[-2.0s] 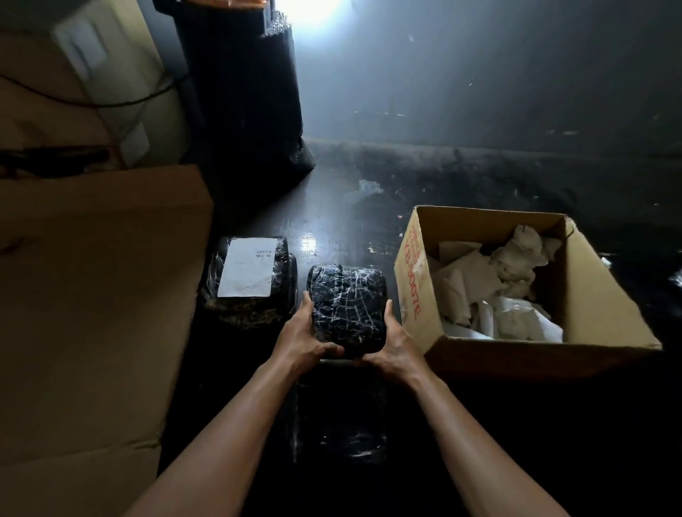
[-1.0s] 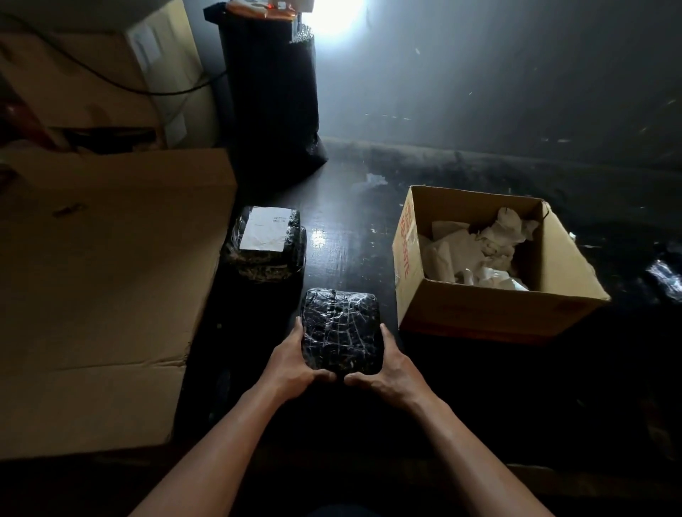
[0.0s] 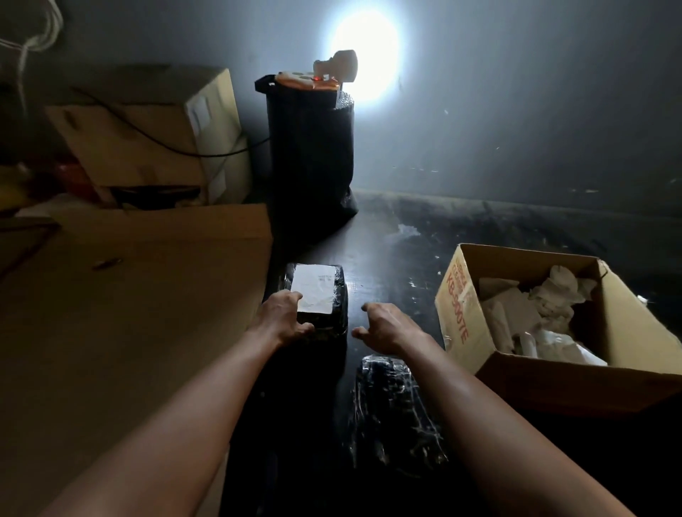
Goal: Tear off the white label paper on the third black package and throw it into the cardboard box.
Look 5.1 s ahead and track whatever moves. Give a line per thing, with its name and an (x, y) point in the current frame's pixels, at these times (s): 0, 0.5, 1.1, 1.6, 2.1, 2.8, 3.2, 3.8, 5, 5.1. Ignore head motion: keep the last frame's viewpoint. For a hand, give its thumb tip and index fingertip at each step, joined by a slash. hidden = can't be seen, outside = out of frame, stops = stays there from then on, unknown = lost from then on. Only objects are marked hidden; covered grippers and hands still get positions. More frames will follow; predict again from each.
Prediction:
white paper label: (313, 288) (313, 288) (312, 292) (310, 290) (310, 290) (307, 288) (306, 286) (305, 282) (302, 254) (302, 251)
left hand: (316, 323)/(300, 296) (307, 310)/(281, 278) (307, 316)/(280, 277) (310, 317)/(278, 278) (310, 313)/(280, 279) (313, 316)/(280, 277) (314, 315)/(281, 278) (315, 313)/(280, 276) (312, 316)/(278, 276) (308, 313)/(276, 274)
right hand: (354, 329)/(367, 313) (330, 292)/(339, 286) (324, 267)/(326, 271) (324, 267)/(322, 265) (321, 271)/(318, 269) (314, 267)/(313, 267) (316, 264)/(312, 265) (315, 260)/(312, 259) (326, 244)/(322, 240) (330, 244)/(324, 239)

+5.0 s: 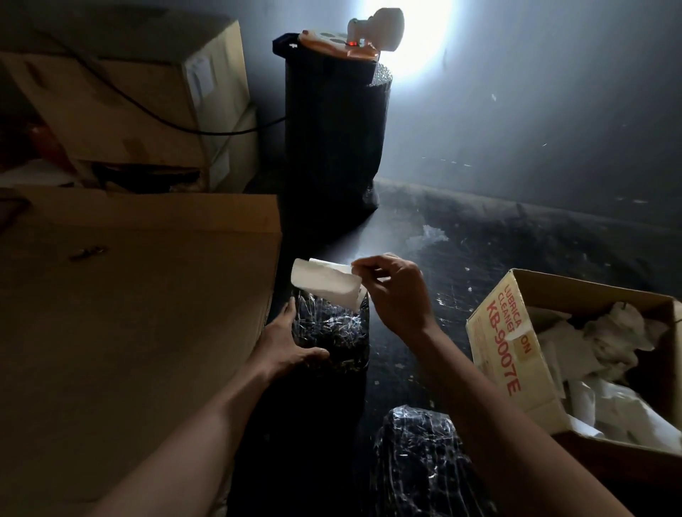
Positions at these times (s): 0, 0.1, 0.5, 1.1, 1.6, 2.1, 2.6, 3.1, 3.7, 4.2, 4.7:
white paper label: (328, 284) (328, 280) (356, 303) (503, 328) (621, 373) (596, 346) (582, 369) (577, 387) (606, 417) stops
left hand: (331, 352)/(291, 294) (327, 349)/(288, 292) (310, 321)/(295, 289) (460, 316)/(441, 275) (595, 367)/(573, 326) (553, 379)/(557, 341) (553, 368)/(537, 330) (558, 368)/(539, 333) (561, 365)/(529, 334) (449, 349)/(417, 327) (329, 335)/(308, 305)
right hand: (359, 271)/(354, 265) (365, 272)/(357, 265) (394, 290)/(378, 286) (570, 335)/(560, 330) outside (662, 380)/(662, 377) (643, 380)/(637, 381) (642, 380)/(638, 381) (632, 381)/(631, 380) (498, 347)/(501, 333) (367, 346)/(390, 332)

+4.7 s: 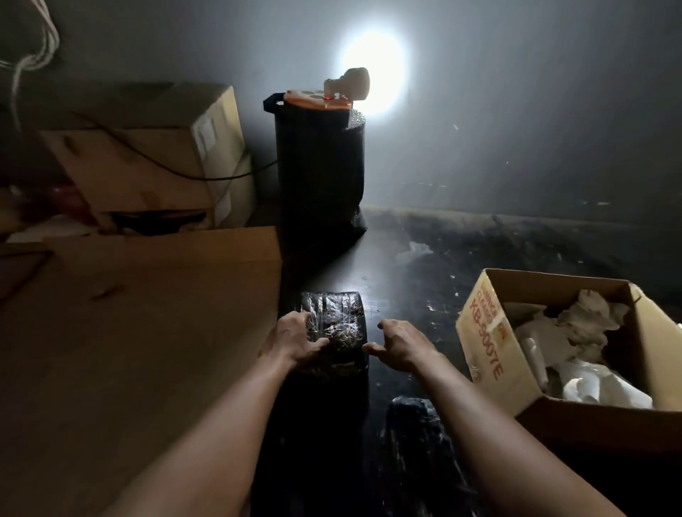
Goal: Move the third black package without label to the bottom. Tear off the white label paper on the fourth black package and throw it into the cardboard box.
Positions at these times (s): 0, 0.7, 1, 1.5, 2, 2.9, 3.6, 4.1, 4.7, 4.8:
black plastic-wrapped package: (332, 325) (328, 320) (328, 321) (315, 354) (311, 428) (312, 456) stops
left hand: (329, 338)/(309, 315) (329, 347)/(290, 305) (331, 347)/(290, 303) (315, 397)/(272, 333) (303, 497)/(270, 404) (303, 400)/(287, 369) (328, 376)/(301, 320) (333, 368)/(298, 319) stops
right hand: (363, 344)/(382, 332) (333, 353)/(366, 300) (330, 352)/(364, 299) (315, 404)/(359, 332) (303, 503)/(359, 414) (329, 421)/(345, 382) (339, 331)/(347, 325) (345, 317)/(346, 322) (343, 317)/(340, 315) (344, 317)/(340, 315)

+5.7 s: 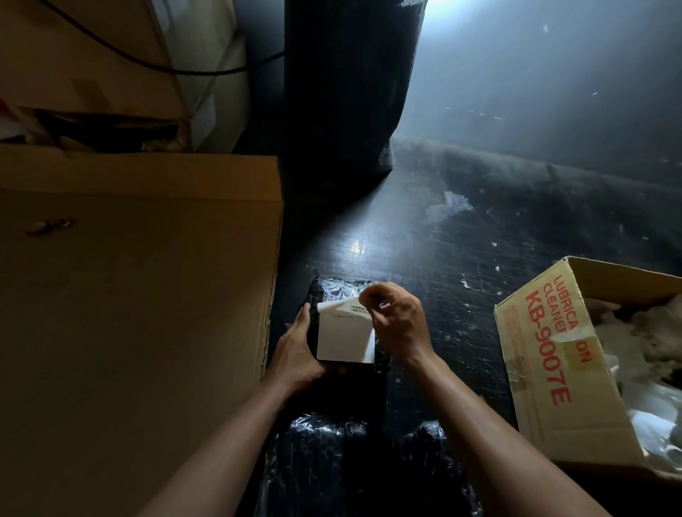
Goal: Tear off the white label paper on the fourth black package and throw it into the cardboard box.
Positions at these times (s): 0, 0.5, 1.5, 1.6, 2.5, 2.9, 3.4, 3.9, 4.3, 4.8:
white paper label: (345, 330) (346, 329) (349, 333) (350, 333) (372, 290) (395, 299) (595, 343) outside outside outside
left hand: (356, 368)/(306, 300) (354, 369)/(307, 300) (353, 373)/(306, 300) (353, 375)/(305, 301) (352, 374)/(306, 299) (332, 313)/(312, 275) (526, 307)/(496, 243) outside/(655, 335) (627, 401)/(604, 354) (621, 390)/(603, 339)
right hand: (367, 304)/(362, 300) (356, 297)/(357, 279) (362, 300)/(362, 297) (365, 302)/(364, 298) (395, 267)/(391, 262) (435, 297)/(421, 285) (656, 336)/(655, 346) outside outside outside

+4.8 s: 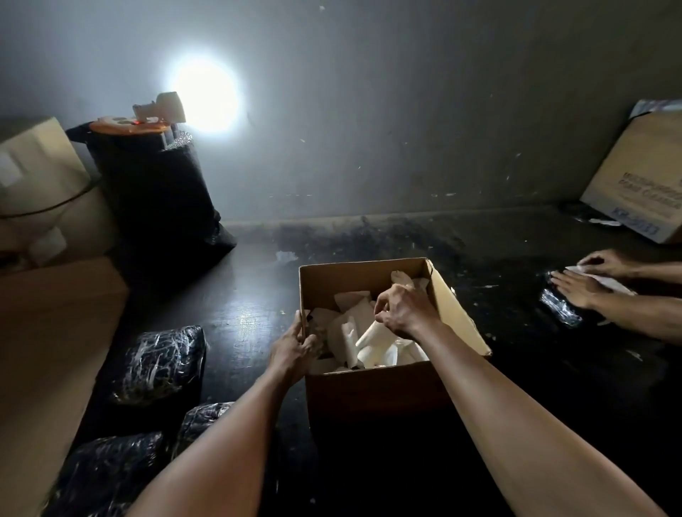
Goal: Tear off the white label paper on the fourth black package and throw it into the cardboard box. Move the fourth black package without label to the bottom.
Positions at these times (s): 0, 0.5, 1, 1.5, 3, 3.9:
black plastic-wrapped package: (160, 365) (160, 365) (160, 365) (160, 365) (112, 381) (71, 493)
white paper label: (375, 341) (371, 339) (354, 341) stops
left hand: (315, 335)/(303, 307) (316, 333)/(304, 307) (264, 321)/(247, 301) (150, 359)/(142, 335) (79, 435)/(71, 365) outside/(17, 472)
right hand: (376, 313)/(376, 315) (379, 314)/(377, 315) (298, 313)/(313, 300) (183, 354)/(213, 335) (106, 431)/(163, 354) outside/(132, 459)

